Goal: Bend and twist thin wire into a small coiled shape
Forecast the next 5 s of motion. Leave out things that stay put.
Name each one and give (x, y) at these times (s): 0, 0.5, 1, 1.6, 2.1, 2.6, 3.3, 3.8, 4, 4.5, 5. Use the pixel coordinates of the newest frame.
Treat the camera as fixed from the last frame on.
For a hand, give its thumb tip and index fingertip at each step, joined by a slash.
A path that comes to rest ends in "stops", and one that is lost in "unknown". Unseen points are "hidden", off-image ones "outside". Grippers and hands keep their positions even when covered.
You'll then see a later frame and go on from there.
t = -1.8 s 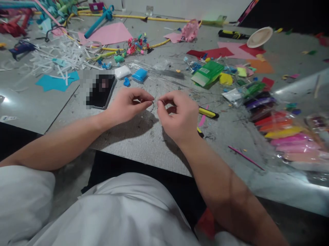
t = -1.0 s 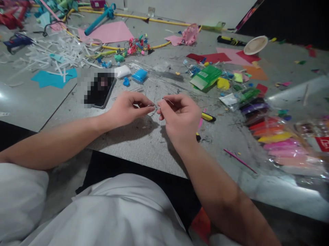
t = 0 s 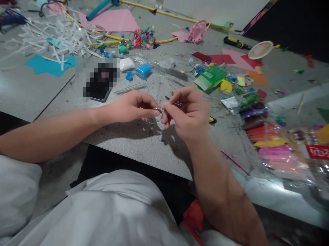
thin silver wire: (161, 110) (159, 105) (157, 102) (158, 102) (158, 104) (157, 106) (157, 102) (153, 98) stops
left hand: (162, 119)/(157, 117) (159, 107)/(154, 110) (155, 103)/(153, 104) (159, 103)/(153, 106) (160, 106)/(154, 107) (160, 109)/(153, 111) (164, 105)/(154, 106) (161, 101)/(153, 103) (166, 102)/(154, 104) (163, 102)/(151, 107) (162, 103)/(155, 105)
right hand: (156, 100)/(171, 103) (161, 94)/(167, 98) (164, 94)/(170, 98) (163, 93)/(170, 96) (160, 92)/(170, 96) (155, 95)/(163, 98) (157, 99)/(167, 107) (158, 96)/(170, 104) (156, 99)/(161, 99) (162, 103)/(155, 104) (158, 100)/(162, 102)

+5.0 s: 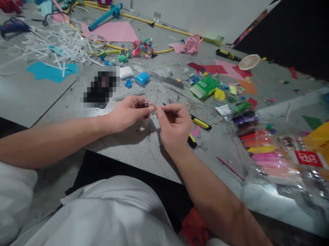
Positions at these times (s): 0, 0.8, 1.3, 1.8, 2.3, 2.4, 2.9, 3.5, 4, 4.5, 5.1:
left hand: (160, 110)/(153, 112) (163, 112)/(154, 111) (164, 113)/(152, 113) (162, 107)/(153, 108) (160, 110)/(153, 109) (160, 111)/(152, 110) (163, 111)/(153, 111) (164, 111)/(156, 110) (157, 97)/(156, 102) (155, 112)/(152, 104) (160, 113)/(156, 108)
right hand: (156, 108)/(160, 110) (155, 107)/(159, 109) (152, 117)/(149, 117) (163, 102)/(161, 106) (158, 103)/(155, 109) (156, 104)/(155, 111) (153, 105)/(154, 112) (153, 107)/(155, 110) (160, 109)/(154, 111) (156, 113)/(152, 114) (156, 107)/(155, 106)

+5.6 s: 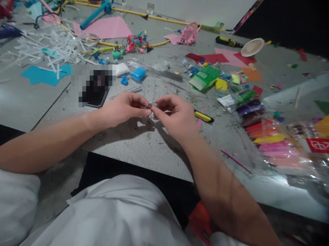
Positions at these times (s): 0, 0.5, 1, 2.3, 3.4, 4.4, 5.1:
left hand: (156, 115)/(151, 110) (157, 111)/(149, 111) (156, 112)/(148, 106) (150, 101)/(147, 116) (157, 97)/(148, 111) (159, 105)/(147, 112) (160, 107)/(146, 112)
right hand: (148, 109)/(154, 106) (146, 105)/(155, 100) (146, 105)/(157, 97) (151, 107)/(152, 97) (155, 104)/(151, 102) (150, 104)/(152, 101) (148, 106)/(151, 103)

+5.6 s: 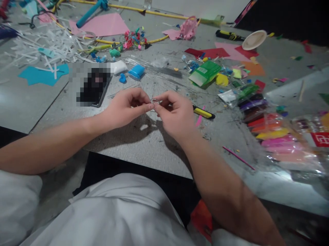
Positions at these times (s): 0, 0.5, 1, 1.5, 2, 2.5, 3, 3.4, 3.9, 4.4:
left hand: (160, 107)/(146, 107) (152, 104)/(146, 108) (152, 103)/(147, 109) (151, 105)/(148, 107) (151, 104)/(146, 106) (157, 107)/(148, 108) (152, 104)/(141, 105) (154, 105)/(147, 100) (152, 108)/(148, 101) (152, 105)/(149, 98)
right hand: (147, 104)/(152, 103) (144, 104)/(154, 106) (143, 99)/(157, 103) (148, 95)/(159, 99) (151, 92)/(162, 96) (147, 95)/(157, 99) (150, 93)/(159, 94) (148, 94)/(157, 94) (156, 94)/(164, 102) (155, 91)/(162, 102)

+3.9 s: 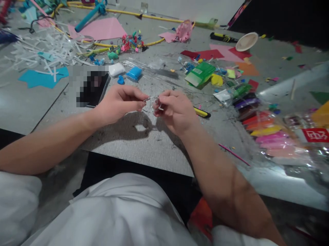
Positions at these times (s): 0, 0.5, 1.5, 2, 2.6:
left hand: (150, 109)/(146, 102) (150, 105)/(146, 99) (147, 101)/(146, 96) (147, 101)/(146, 96) (149, 104)/(145, 98)
right hand: (153, 95)/(161, 102) (152, 92)/(159, 103) (151, 89)/(156, 99) (148, 96)/(156, 96) (151, 95)/(153, 97)

